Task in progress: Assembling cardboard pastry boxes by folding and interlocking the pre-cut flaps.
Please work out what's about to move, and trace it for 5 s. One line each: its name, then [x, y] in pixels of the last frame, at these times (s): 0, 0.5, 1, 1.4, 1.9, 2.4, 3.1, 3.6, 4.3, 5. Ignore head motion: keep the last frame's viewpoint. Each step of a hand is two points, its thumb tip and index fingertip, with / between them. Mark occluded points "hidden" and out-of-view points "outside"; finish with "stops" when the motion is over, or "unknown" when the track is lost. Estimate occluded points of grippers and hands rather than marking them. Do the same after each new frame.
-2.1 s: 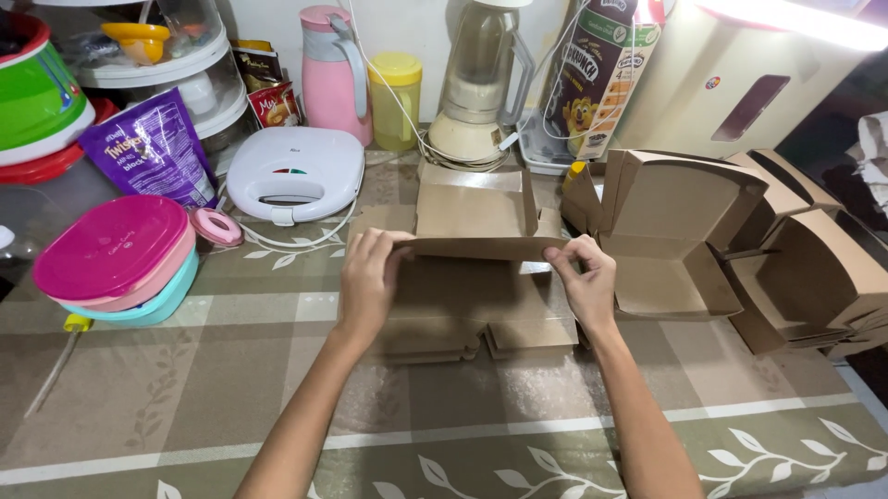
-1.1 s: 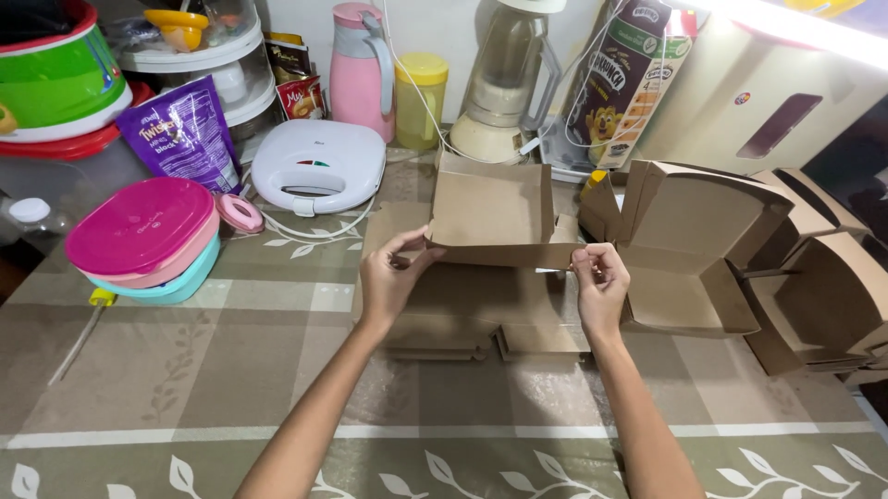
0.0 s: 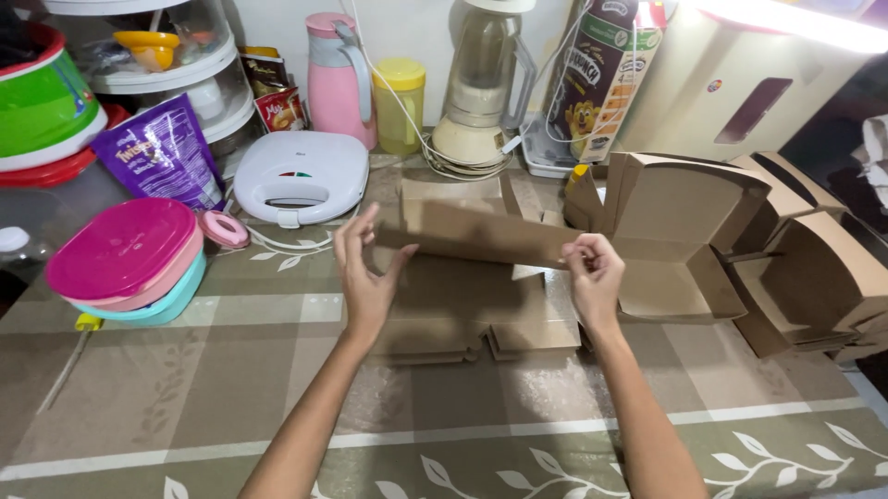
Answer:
brown cardboard pastry box: [469, 238] [471, 237] [477, 239] [474, 234] [468, 238] [473, 241] [481, 247] [477, 239] [492, 234] [472, 239]
left hand: [410, 243]/[372, 204] [432, 261]/[378, 211] [429, 260]/[412, 227] [407, 250]/[407, 246] [407, 245]/[411, 228] [418, 244]/[414, 226] [429, 270]/[425, 253] [423, 274]/[424, 264] [434, 267]/[414, 223] [472, 267]/[456, 252]
right hand: [567, 242]/[570, 245] [575, 241]/[575, 245] [568, 243]/[568, 243] [583, 233]/[588, 209] [547, 250]/[550, 235] [525, 262]/[518, 256] [552, 252]/[555, 255] [532, 266]/[539, 265] [543, 264]/[545, 257] [551, 240]/[583, 213]

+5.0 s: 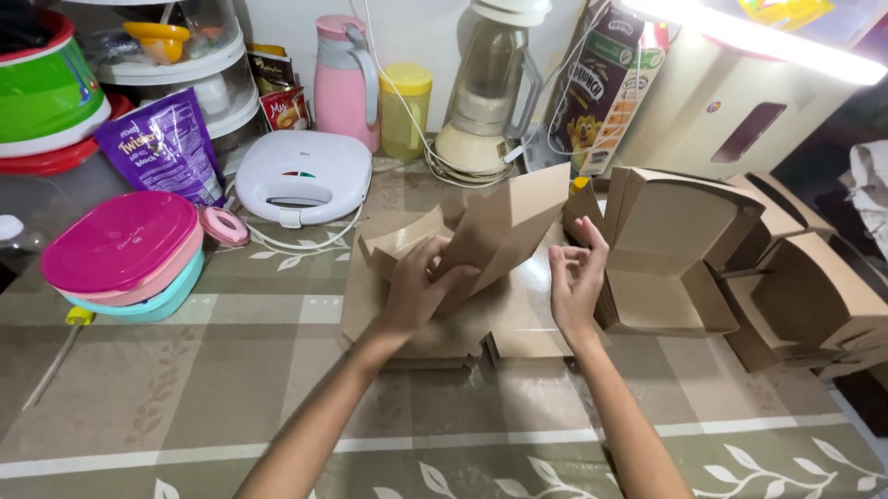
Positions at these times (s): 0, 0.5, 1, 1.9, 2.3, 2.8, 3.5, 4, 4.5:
brown cardboard pastry box: [479, 243] [475, 217] [455, 231] [459, 236] [459, 239] [460, 240] [465, 239] [460, 215] [447, 216]
left hand: [479, 271]/[462, 255] [482, 201]/[488, 187] [475, 200]/[478, 195] [483, 208]/[495, 206] [486, 215]/[490, 208] [480, 214]/[485, 198] [482, 213]/[485, 201] [500, 223]/[498, 215] [464, 199]/[463, 187]
right hand: [555, 247]/[588, 222] [504, 176]/[531, 121] [509, 173]/[509, 166] [513, 212]/[501, 211] [512, 215]/[502, 218] [509, 215]/[502, 218] [507, 218]/[500, 215] [525, 195]/[524, 201] [493, 235]/[487, 216]

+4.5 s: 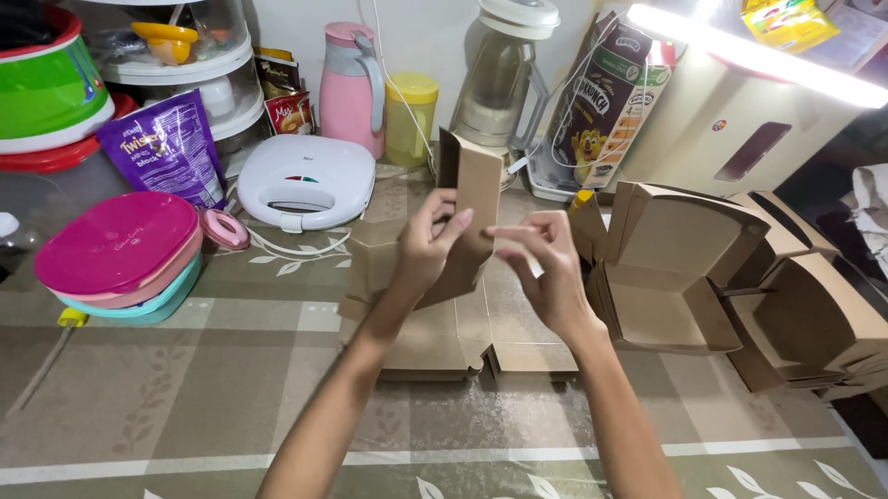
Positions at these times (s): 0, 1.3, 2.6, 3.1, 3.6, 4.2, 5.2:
brown cardboard pastry box: [451, 229] [450, 209] [485, 187] [489, 173] [473, 189] [474, 217] [441, 224]
left hand: [468, 211]/[467, 199] [472, 221]/[465, 212] [490, 266]/[495, 260] [491, 253]/[496, 246] [476, 211]/[467, 189] [461, 221]/[461, 211] [464, 193]/[463, 191]
right hand: [498, 249]/[492, 229] [511, 235]/[515, 239] [552, 224]/[544, 205] [541, 234]/[551, 193] [442, 289]/[537, 222] [515, 219]/[533, 185] [496, 213]/[484, 194]

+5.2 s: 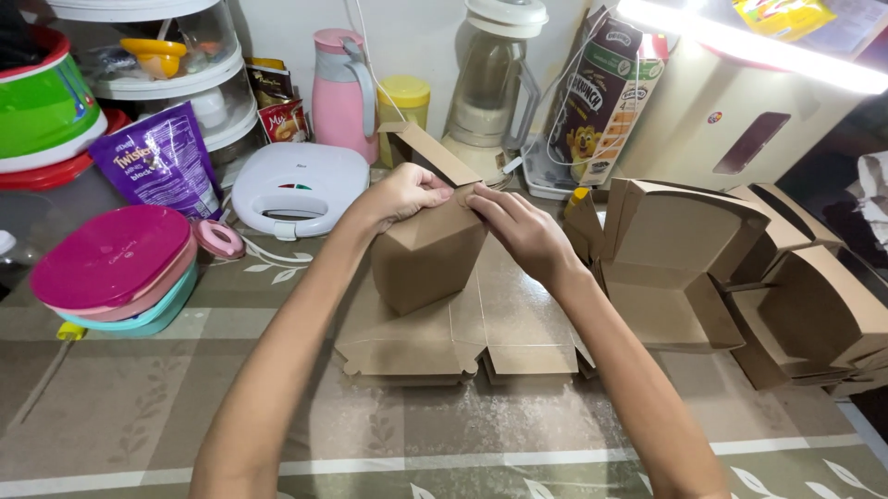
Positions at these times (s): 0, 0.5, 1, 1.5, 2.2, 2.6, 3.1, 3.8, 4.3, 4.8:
brown cardboard pastry box: [430, 229] [433, 237] [435, 235] [437, 236] [426, 201] [455, 189] [442, 192] [422, 209] [423, 216] [423, 219]
left hand: [454, 197]/[454, 195] [456, 208]/[458, 217] [461, 210]/[459, 208] [461, 214]/[460, 210] [486, 214]/[485, 210] [458, 180]/[457, 161] [434, 200]/[419, 190] [475, 228]/[457, 216] [475, 230]/[469, 227] [471, 231]/[468, 234]
right hand: [483, 216]/[470, 198] [494, 220]/[478, 216] [499, 216]/[479, 215] [494, 218]/[483, 221] [478, 223]/[498, 175] [475, 218]/[503, 176] [456, 255]/[458, 234] [482, 235]/[495, 240] [486, 241]/[497, 233] [486, 242]/[496, 241]

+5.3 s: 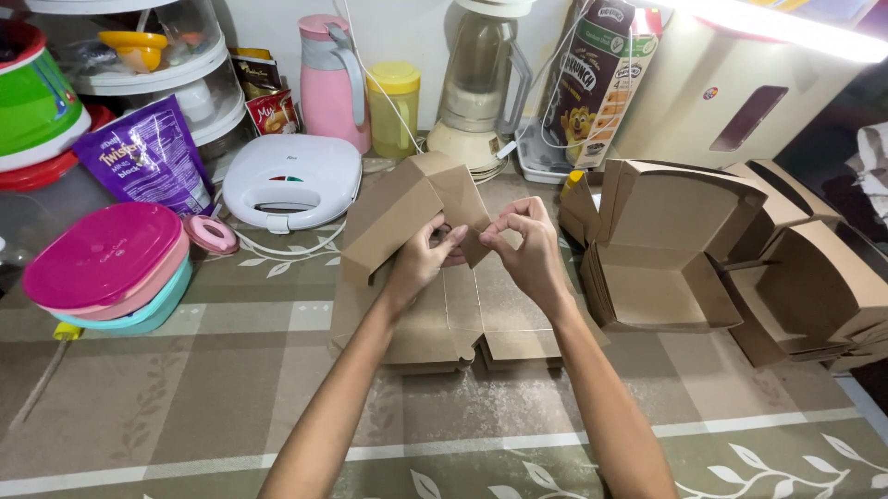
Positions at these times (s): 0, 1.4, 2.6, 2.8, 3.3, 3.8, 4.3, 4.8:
brown cardboard pastry box: [418, 211] [442, 194] [428, 211] [435, 207] [441, 197] [447, 196] [452, 237] [453, 246]
left hand: [472, 226]/[461, 223] [504, 256]/[502, 232] [488, 247]/[465, 240] [476, 243]/[464, 230] [483, 235]/[475, 243] [478, 233]/[471, 247] [436, 304]/[435, 308] [440, 316]/[442, 316]
right hand: [483, 235]/[489, 234] [530, 195]/[547, 199] [490, 232]/[484, 201] [498, 228]/[510, 205] [494, 225]/[493, 216] [490, 229]/[483, 222] [462, 296]/[455, 291] [458, 305]/[452, 301]

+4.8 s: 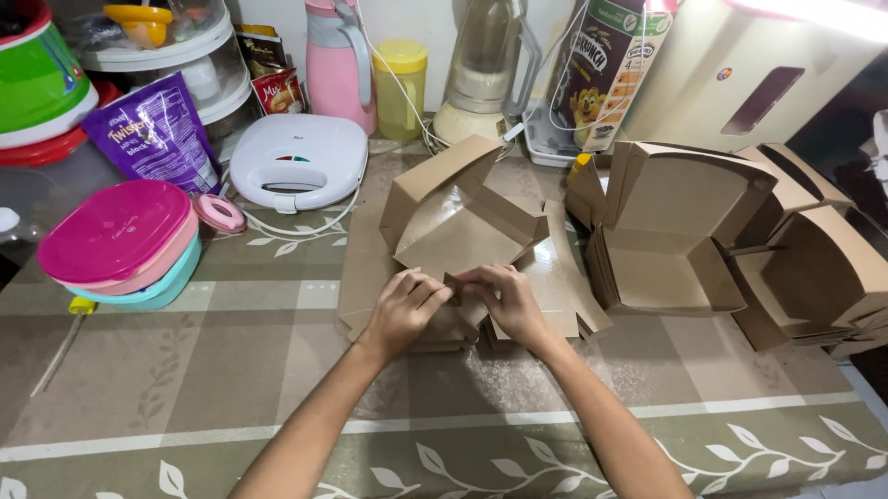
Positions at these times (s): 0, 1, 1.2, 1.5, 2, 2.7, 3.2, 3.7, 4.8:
brown cardboard pastry box: [458, 226] [458, 232] [460, 233] [460, 230] [466, 235] [433, 231] stops
left hand: [444, 295]/[446, 296] [443, 297]/[446, 301] [453, 305]/[452, 300] [456, 316]/[450, 298] [461, 323]/[444, 312] [458, 310]/[456, 301] [453, 298]/[444, 297] [446, 293]/[450, 290] [444, 300]/[456, 298]
right hand: [462, 285]/[456, 281] [459, 294]/[458, 296] [459, 295]/[460, 300] [448, 296]/[453, 302] [461, 311]/[462, 307] [467, 304]/[472, 298] [475, 293]/[476, 291] [465, 305]/[471, 309] [467, 311]/[473, 317]

